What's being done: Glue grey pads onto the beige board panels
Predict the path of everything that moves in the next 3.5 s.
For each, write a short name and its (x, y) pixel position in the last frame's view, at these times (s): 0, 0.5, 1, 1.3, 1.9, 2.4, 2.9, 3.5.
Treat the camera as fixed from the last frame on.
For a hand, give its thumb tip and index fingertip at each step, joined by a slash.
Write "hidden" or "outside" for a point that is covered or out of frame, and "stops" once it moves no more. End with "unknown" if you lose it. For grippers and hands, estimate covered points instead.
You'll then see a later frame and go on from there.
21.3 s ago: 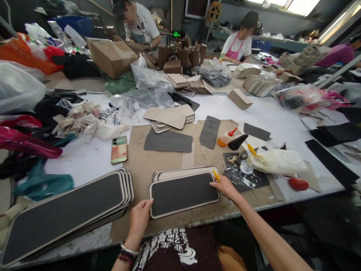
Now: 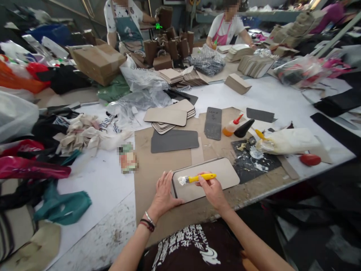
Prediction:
yellow glue brush: (197, 178) (233, 168) (190, 197) (239, 187) (205, 201) (238, 174) (206, 196) (201, 196)
right hand: (199, 176)/(197, 176) (235, 167)/(235, 167) (192, 200)/(187, 193) (240, 188)/(238, 186) (208, 204)/(206, 200) (239, 175)/(238, 174) (208, 198)/(205, 193) (204, 199)/(202, 195)

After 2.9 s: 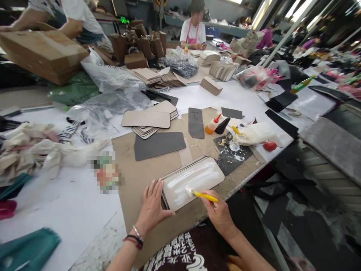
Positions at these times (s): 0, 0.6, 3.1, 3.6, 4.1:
yellow glue brush: (202, 195) (198, 196) hidden hidden (228, 183)

